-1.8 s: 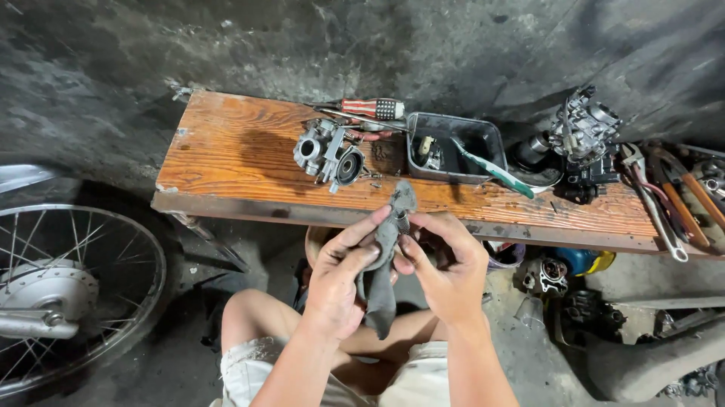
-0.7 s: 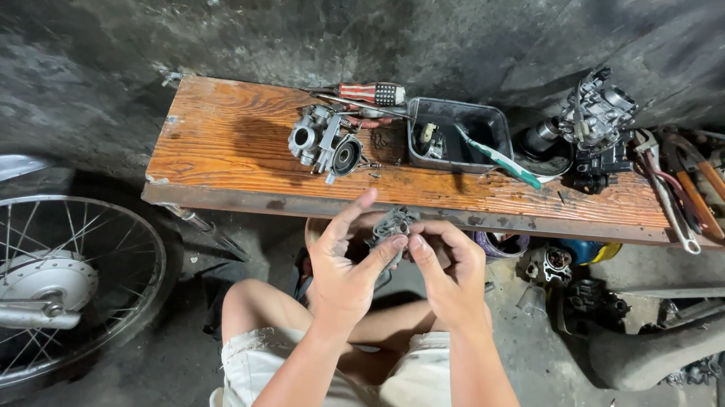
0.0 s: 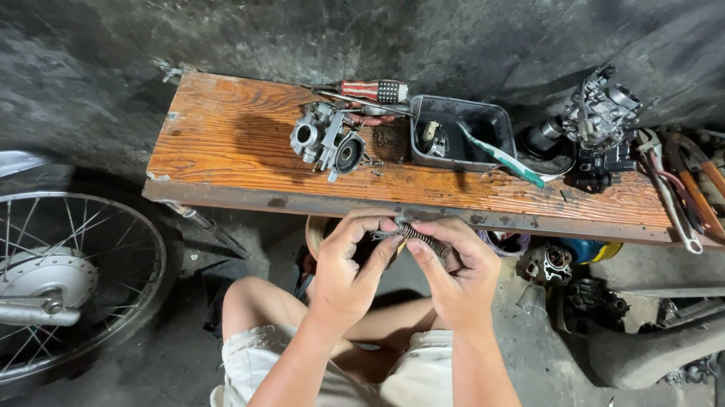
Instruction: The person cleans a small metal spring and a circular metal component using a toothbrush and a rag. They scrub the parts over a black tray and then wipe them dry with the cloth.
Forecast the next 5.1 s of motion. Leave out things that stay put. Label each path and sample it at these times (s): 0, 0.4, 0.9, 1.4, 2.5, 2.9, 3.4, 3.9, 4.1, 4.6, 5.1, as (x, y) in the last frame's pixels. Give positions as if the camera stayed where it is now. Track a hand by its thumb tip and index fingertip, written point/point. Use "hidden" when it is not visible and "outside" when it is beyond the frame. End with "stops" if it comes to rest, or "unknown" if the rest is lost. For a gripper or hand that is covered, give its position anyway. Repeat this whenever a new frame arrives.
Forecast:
small metal coil spring: (423, 239) (404, 234) (419, 244) (414, 231) (408, 238) (414, 236) (407, 239) (378, 260) (368, 268) (391, 225) (407, 148)
grey rag: (385, 234) (384, 235) (396, 235) (392, 255) (392, 242) (386, 233) (393, 243) (374, 235) (355, 226) (343, 208) (320, 55)
left hand: (399, 235)/(397, 229) (393, 238)/(383, 227) (409, 250)/(412, 241) (396, 244)/(389, 214) (393, 241)/(389, 225) (400, 244)/(388, 222) (403, 245)/(404, 237) (355, 230)/(345, 217) (343, 231)/(326, 208) (323, 232)/(320, 209) (308, 56)/(294, 49)
right hand: (412, 241)/(416, 229) (403, 252)/(413, 240) (427, 228)/(436, 213) (413, 252)/(426, 237) (409, 254)/(416, 240) (413, 243)/(412, 232) (410, 246)/(410, 236) (402, 279)/(397, 217) (377, 282)/(370, 264) (394, 244)/(393, 208) (408, 156)/(407, 144)

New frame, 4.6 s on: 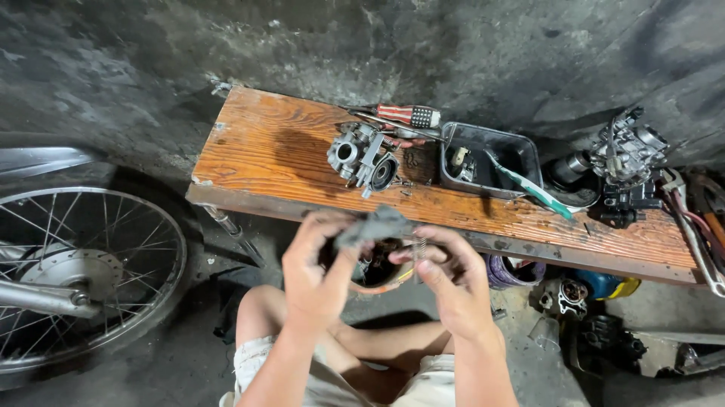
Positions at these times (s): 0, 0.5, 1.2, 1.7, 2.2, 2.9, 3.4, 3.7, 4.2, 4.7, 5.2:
small metal coil spring: (418, 249) (435, 177) (425, 194) (413, 191) (409, 186) (396, 185) (400, 185) (401, 187) (391, 183) stops
grey rag: (375, 228) (361, 89) (351, 120) stops
green and white toothbrush: (528, 187) (528, 187) (528, 187) (528, 187) (528, 187) (528, 187) (528, 187) (528, 187) (528, 187) (528, 187) (546, 196)
left hand: (354, 250)/(354, 227) (351, 89)/(339, 82) (335, 121)/(344, 103) (385, 184)/(370, 122) (386, 184)/(373, 125) (392, 190)/(372, 126) (392, 191)/(372, 125) (395, 197)/(372, 126) (387, 192)/(365, 122) (385, 188)/(360, 121) (432, 214)/(414, 186)
right hand: (419, 267)/(420, 232) (435, 184)/(435, 174) (418, 195)/(425, 188) (412, 199)/(417, 188) (403, 194)/(408, 184) (400, 199)/(412, 191) (412, 196)/(413, 188) (421, 195)/(418, 187) (488, 196)/(483, 190) (585, 215)/(612, 211) (556, 204)/(557, 199)

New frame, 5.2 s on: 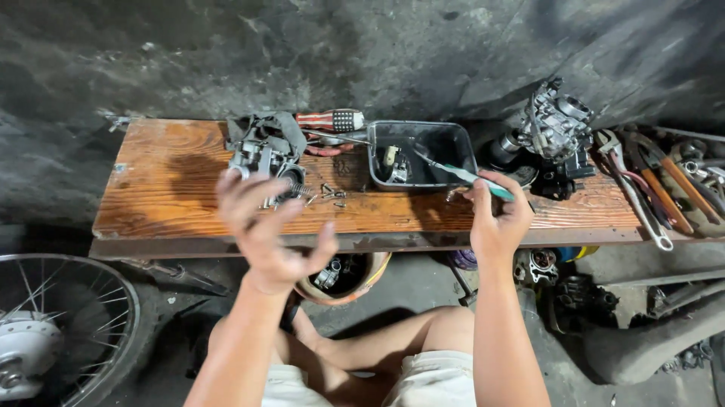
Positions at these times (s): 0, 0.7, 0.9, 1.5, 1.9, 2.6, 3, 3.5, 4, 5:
green and white toothbrush: (464, 175) (492, 187) (490, 184) (486, 183) (484, 182) (481, 181) (485, 181) (498, 182) (487, 189) (482, 183)
round metal cap: hidden hidden hidden hidden hidden hidden hidden (430, 146) (423, 155) (410, 152)
left hand: (340, 222)/(306, 200) (410, 168)/(416, 173) (411, 161)/(418, 168) (424, 149)/(420, 156) (432, 155)/(425, 160) (431, 181)/(419, 169) (430, 182)/(420, 163) (433, 165)/(425, 113) (426, 176)/(422, 121) (415, 168)/(412, 129)
right hand: (480, 180)/(479, 175) (518, 184)/(501, 183) (488, 181)/(499, 184) (496, 179)/(499, 188) (492, 179)/(498, 187) (490, 181)/(482, 179) (494, 181)/(485, 176) (520, 191)/(506, 180) (510, 202)/(498, 193) (499, 185)/(489, 178)

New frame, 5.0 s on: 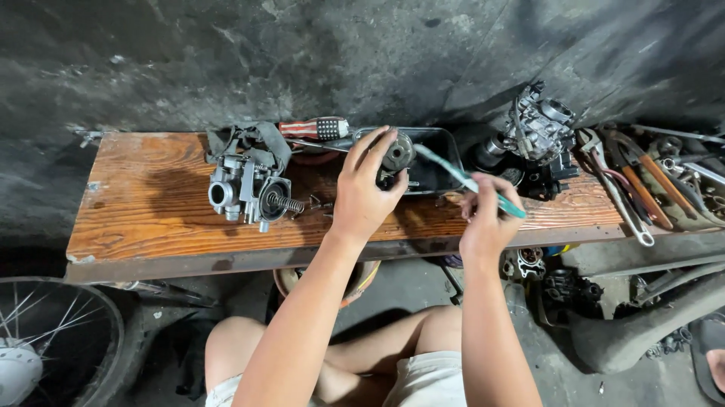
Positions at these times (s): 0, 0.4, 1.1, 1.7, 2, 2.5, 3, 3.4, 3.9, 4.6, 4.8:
green and white toothbrush: (468, 182) (442, 175) (448, 175) (467, 189) (467, 188) (440, 191) (437, 186) (465, 181) (449, 188) (446, 185) (448, 181)
left hand: (401, 169)/(396, 129) (400, 169)/(373, 112) (399, 169)/(372, 113) (399, 162)/(389, 127) (399, 163)/(395, 131) (398, 169)/(375, 116) (402, 165)/(375, 112) (395, 158)/(386, 118) (397, 155)/(389, 126) (389, 155)/(385, 120) (386, 153)/(385, 121)
right hand: (486, 183)/(475, 176) (457, 183)/(448, 172) (466, 181)/(454, 170) (481, 190)/(470, 184) (482, 191)/(474, 182) (457, 192)/(452, 188) (453, 190)/(448, 185) (479, 183)/(476, 178) (459, 180)/(457, 187) (462, 194)/(457, 184) (467, 190)/(460, 179)

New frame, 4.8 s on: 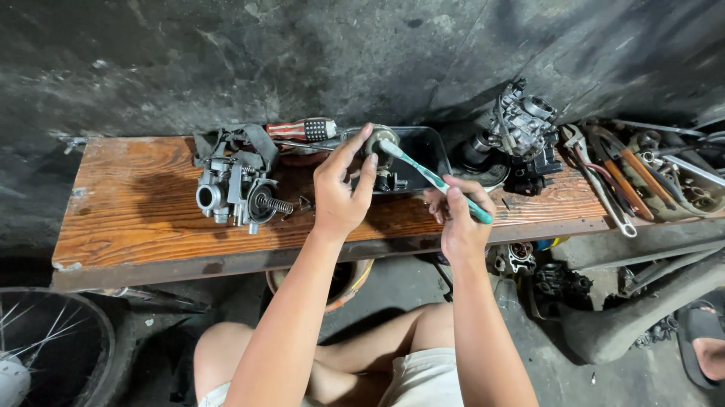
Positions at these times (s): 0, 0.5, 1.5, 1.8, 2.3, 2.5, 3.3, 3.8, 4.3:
round metal cap: (382, 142) (379, 142) (378, 152) (377, 153) (376, 157) (377, 154) (374, 149) (379, 151) (382, 148)
left hand: (373, 155)/(371, 122) (372, 154)/(371, 123) (381, 164)/(370, 151) (377, 167)/(369, 137) (382, 166)/(376, 128) (384, 164)/(380, 138) (382, 156)/(370, 129) (388, 161)/(379, 128) (387, 156)/(383, 129)
right hand: (455, 189)/(447, 179) (463, 186)/(453, 182) (461, 187)/(457, 187) (470, 191)/(457, 183) (450, 189)/(439, 178) (460, 182)/(448, 172) (464, 182)/(460, 179) (456, 182)/(448, 181) (453, 175)/(446, 177)

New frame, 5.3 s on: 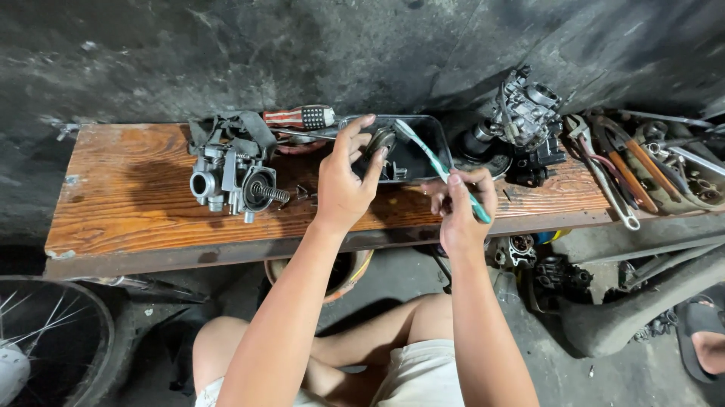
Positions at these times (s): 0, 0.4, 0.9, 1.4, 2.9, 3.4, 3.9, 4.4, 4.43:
green and white toothbrush: (443, 171) (439, 171) (447, 176) (444, 179) (418, 184) (426, 186) (443, 177) (439, 170) (438, 170)
left hand: (384, 152)/(371, 118) (382, 150)/(371, 115) (383, 148)/(369, 115) (380, 148)/(377, 136) (366, 141)/(352, 118) (368, 143)/(357, 120) (369, 146)/(356, 122) (375, 149)/(364, 124) (375, 149)/(364, 124)
right hand: (459, 176)/(457, 175) (451, 178)/(452, 177) (458, 174)/(458, 177) (455, 175)/(454, 181) (431, 197)/(429, 196) (441, 193)/(439, 197) (451, 171)/(449, 175) stops

